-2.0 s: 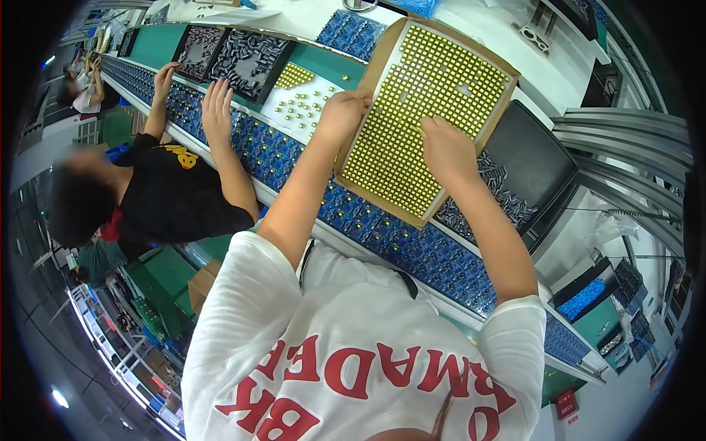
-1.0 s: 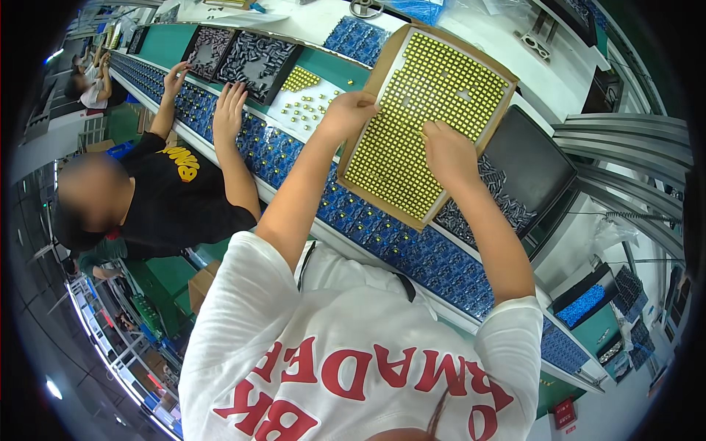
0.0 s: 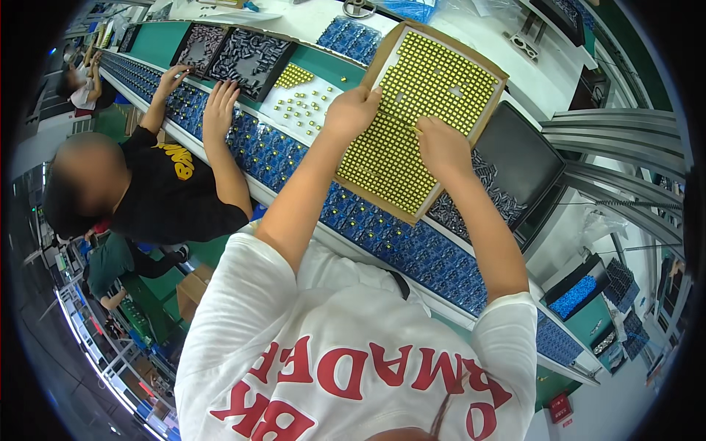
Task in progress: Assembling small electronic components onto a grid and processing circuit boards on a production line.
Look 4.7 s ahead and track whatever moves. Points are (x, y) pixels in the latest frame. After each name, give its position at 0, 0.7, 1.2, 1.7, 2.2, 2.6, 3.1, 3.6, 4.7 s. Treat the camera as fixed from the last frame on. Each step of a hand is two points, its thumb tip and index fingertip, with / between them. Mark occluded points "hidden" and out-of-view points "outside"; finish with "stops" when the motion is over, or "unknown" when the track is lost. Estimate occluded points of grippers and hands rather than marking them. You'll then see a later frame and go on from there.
yellow utility knife: hidden (426, 140) (412, 140) (406, 140) (417, 142) (424, 143) (423, 143) hidden (441, 150)
left hand: (379, 90)/(367, 101) (386, 98)/(379, 105) (386, 106)/(380, 112) (385, 107)/(379, 111) (385, 109)/(378, 112) (385, 107)/(378, 113) (387, 106)/(380, 113) (387, 103)/(381, 110) (384, 100)/(380, 108)
right hand: (422, 133)/(424, 134) (434, 147)/(433, 142) (424, 154)/(419, 145) (419, 151)/(412, 142) (428, 154)/(425, 149) (432, 151)/(432, 149) (433, 149)/(436, 149) (437, 151)/(439, 151) (451, 157)/(451, 157)

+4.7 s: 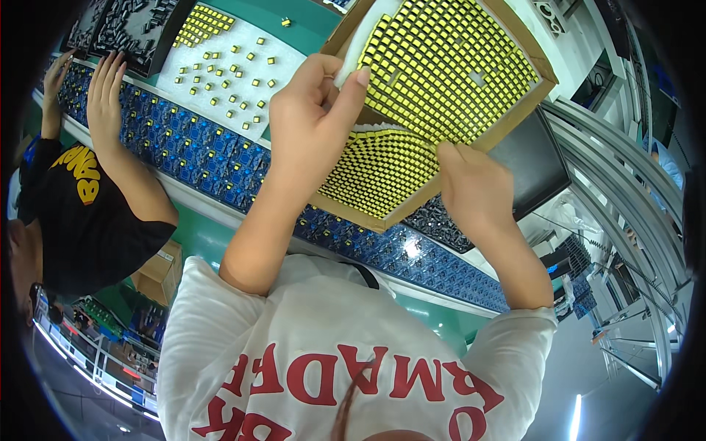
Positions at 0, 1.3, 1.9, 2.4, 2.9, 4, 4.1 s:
yellow utility knife: (434, 148) (436, 146) (444, 150) (434, 145) (419, 143) (454, 158) (454, 157)
right hand: (446, 161)/(448, 164) (446, 164)/(450, 165) (459, 171)/(462, 171) (442, 163)/(448, 165) (430, 154)/(435, 152) (472, 177)/(466, 171) (474, 179)/(469, 172)

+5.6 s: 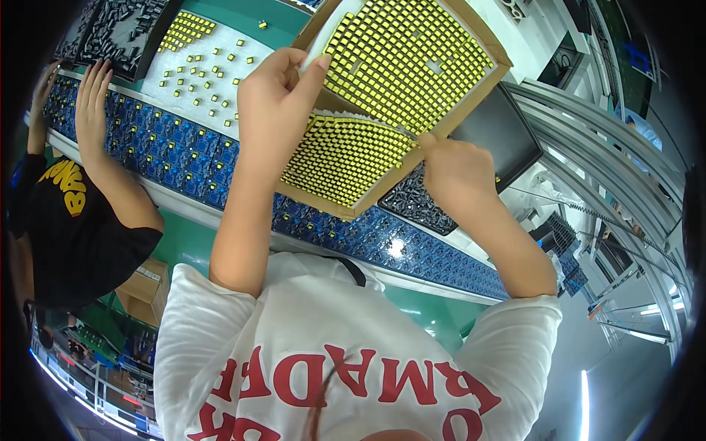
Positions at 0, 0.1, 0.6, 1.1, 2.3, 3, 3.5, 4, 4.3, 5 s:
yellow utility knife: (414, 136) (414, 138) (421, 140) (410, 137) (425, 148) (422, 144) (420, 141) (413, 137) (419, 143) (414, 138)
right hand: (434, 159)/(429, 153) (436, 161)/(431, 156) (437, 156)/(438, 154) (428, 155)/(426, 154) (446, 174)/(447, 171) (431, 153)/(438, 151) (429, 144)/(437, 149) (423, 150)/(429, 152) (428, 155)/(433, 156) (429, 164)/(428, 163)

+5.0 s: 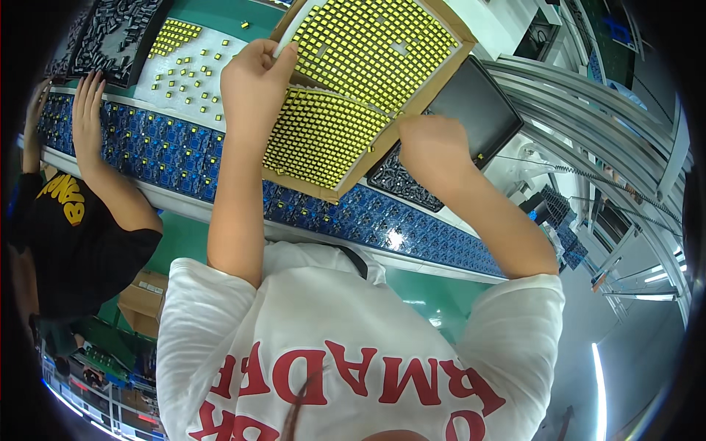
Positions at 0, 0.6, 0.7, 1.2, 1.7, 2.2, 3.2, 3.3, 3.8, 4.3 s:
foam sheet of yellow components with gaps: (370, 46) (372, 40) (367, 39) (373, 30) (379, 29) (381, 28) (374, 33) stops
foam sheet full of yellow components: (321, 137) (321, 137) (321, 137) (321, 137) (321, 137) (321, 137) (321, 137) (321, 137) (321, 137) (304, 139)
yellow utility knife: (394, 116) (467, 137) (461, 136) (480, 146) hidden hidden hidden hidden hidden hidden
left hand: (296, 47)/(282, 56) (291, 41)/(279, 51) (279, 39)/(273, 46) (272, 29)/(273, 43) (281, 34)/(279, 47) (267, 39)/(275, 39) (240, 97)/(246, 82) (231, 115)/(237, 102) (231, 152)/(239, 144) (259, 68)/(268, 55)
right hand: (411, 139)/(411, 138) (466, 144)/(457, 141) (464, 143)/(451, 139) (480, 154)/(467, 142) unknown

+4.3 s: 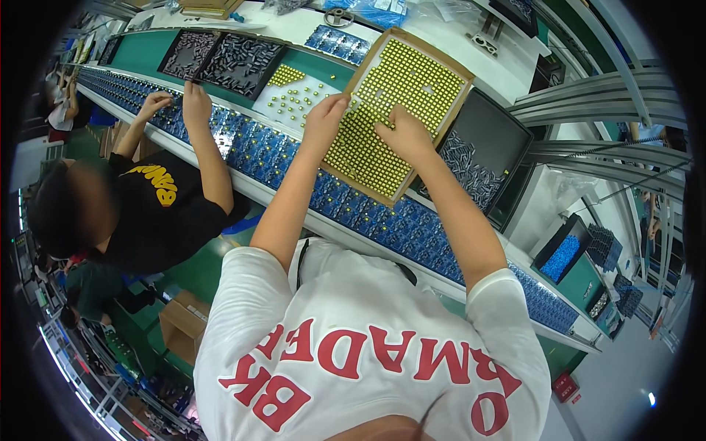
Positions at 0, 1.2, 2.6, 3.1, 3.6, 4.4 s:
left hand: (342, 103)/(347, 98) (357, 119)/(354, 114) (430, 153)/(421, 126) (425, 147)/(425, 121) (426, 143)/(427, 129) (412, 141)/(418, 128)
right hand: (379, 127)/(396, 124) (413, 122)/(406, 129) (415, 111)/(410, 119) (439, 135)/(434, 130) (432, 145)/(432, 141) (429, 144)/(429, 139)

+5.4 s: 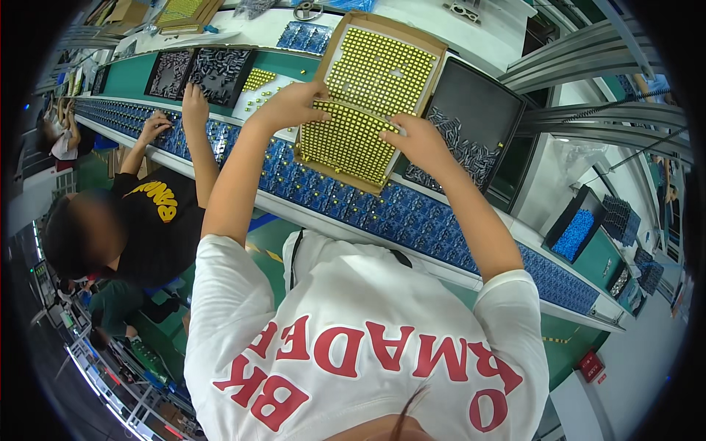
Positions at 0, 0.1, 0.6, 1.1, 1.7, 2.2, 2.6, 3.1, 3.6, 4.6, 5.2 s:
foam sheet full of yellow components: (347, 140) (347, 137) (366, 99) (377, 75) (372, 86) (368, 92) (354, 132) (355, 133) (360, 134) (364, 140) (363, 149)
left hand: (326, 117)/(323, 98) (327, 117)/(323, 98) (342, 75)/(342, 58) (370, 38)/(366, 28) (371, 45)/(367, 29) (314, 190)/(318, 182) (328, 185)/(335, 173) (329, 183)/(335, 173) (321, 176)/(333, 172) (352, 166)/(353, 153) (384, 161)/(374, 133)
right hand: (383, 135)/(392, 127) (383, 134)/(391, 127) (405, 93)/(409, 91) (416, 58)/(426, 52) (391, 58)/(409, 48) (379, 67)/(390, 56) (365, 106)/(379, 94) (353, 94)/(378, 95) (353, 88)/(361, 104) (371, 116)/(365, 128) (367, 126)/(350, 136)

